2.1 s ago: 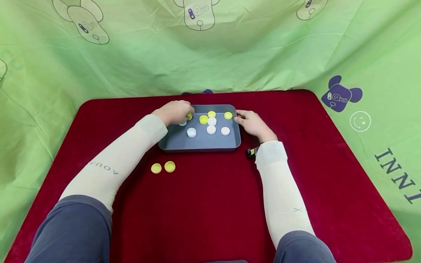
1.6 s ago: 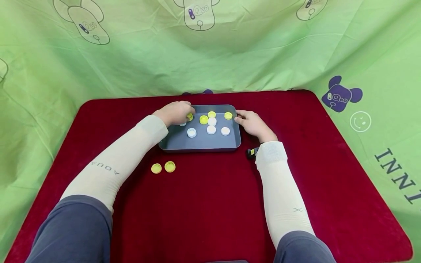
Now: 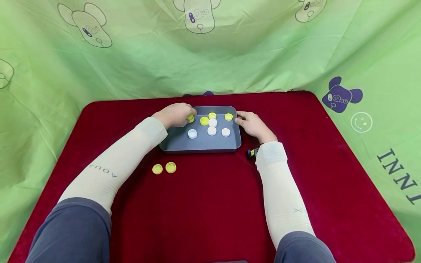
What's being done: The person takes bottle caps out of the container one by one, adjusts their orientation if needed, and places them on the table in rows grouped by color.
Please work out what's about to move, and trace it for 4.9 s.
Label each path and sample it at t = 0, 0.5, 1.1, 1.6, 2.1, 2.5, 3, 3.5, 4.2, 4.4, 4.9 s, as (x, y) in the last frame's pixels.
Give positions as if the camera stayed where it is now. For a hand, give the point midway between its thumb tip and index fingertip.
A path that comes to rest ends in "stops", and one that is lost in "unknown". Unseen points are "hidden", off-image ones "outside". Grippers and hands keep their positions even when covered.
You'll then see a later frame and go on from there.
yellow bottle cap: (191, 118) (189, 119) (185, 121) (182, 123) (180, 126) (181, 129) (180, 132) (179, 134) (178, 136) (178, 138) (178, 142)
left hand: (196, 120) (195, 120) (191, 123) (188, 125) (184, 128) (186, 131) (186, 134) (184, 135) (183, 138) (183, 140) (183, 143)

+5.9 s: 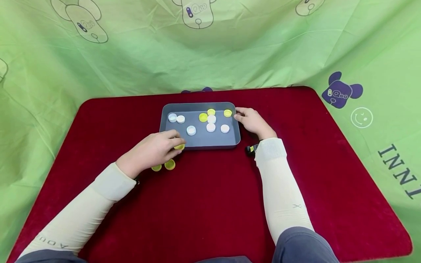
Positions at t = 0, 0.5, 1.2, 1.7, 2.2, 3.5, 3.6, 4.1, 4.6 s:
yellow bottle cap: (179, 147) (181, 152) (183, 158) (184, 160) stops
left hand: (186, 149) (188, 154) (189, 160) (191, 162) (191, 164) stops

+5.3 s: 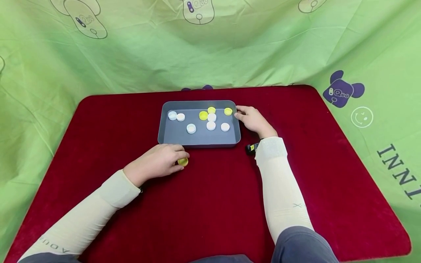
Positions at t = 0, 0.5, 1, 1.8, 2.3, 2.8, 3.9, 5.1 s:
left hand: (188, 163) (189, 164) (188, 163) (190, 155) (190, 148) (192, 144) (196, 127) (201, 114)

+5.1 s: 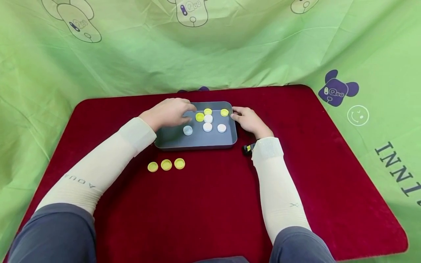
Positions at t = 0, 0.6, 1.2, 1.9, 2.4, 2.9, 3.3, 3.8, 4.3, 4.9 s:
left hand: (197, 115) (202, 113) (203, 115) (207, 117) (207, 118) (207, 118) (206, 119) (205, 120) (204, 120) (201, 122)

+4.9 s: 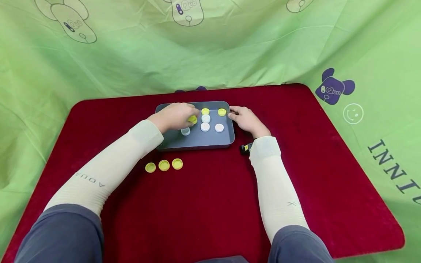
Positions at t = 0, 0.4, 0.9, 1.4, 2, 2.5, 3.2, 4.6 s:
yellow bottle cap: (193, 119) (191, 121) (188, 124) (188, 129) (187, 134) (187, 139) (186, 144) (187, 156)
left hand: (199, 122) (197, 123) (194, 127) (194, 132) (193, 137) (192, 141) (191, 146) (193, 158)

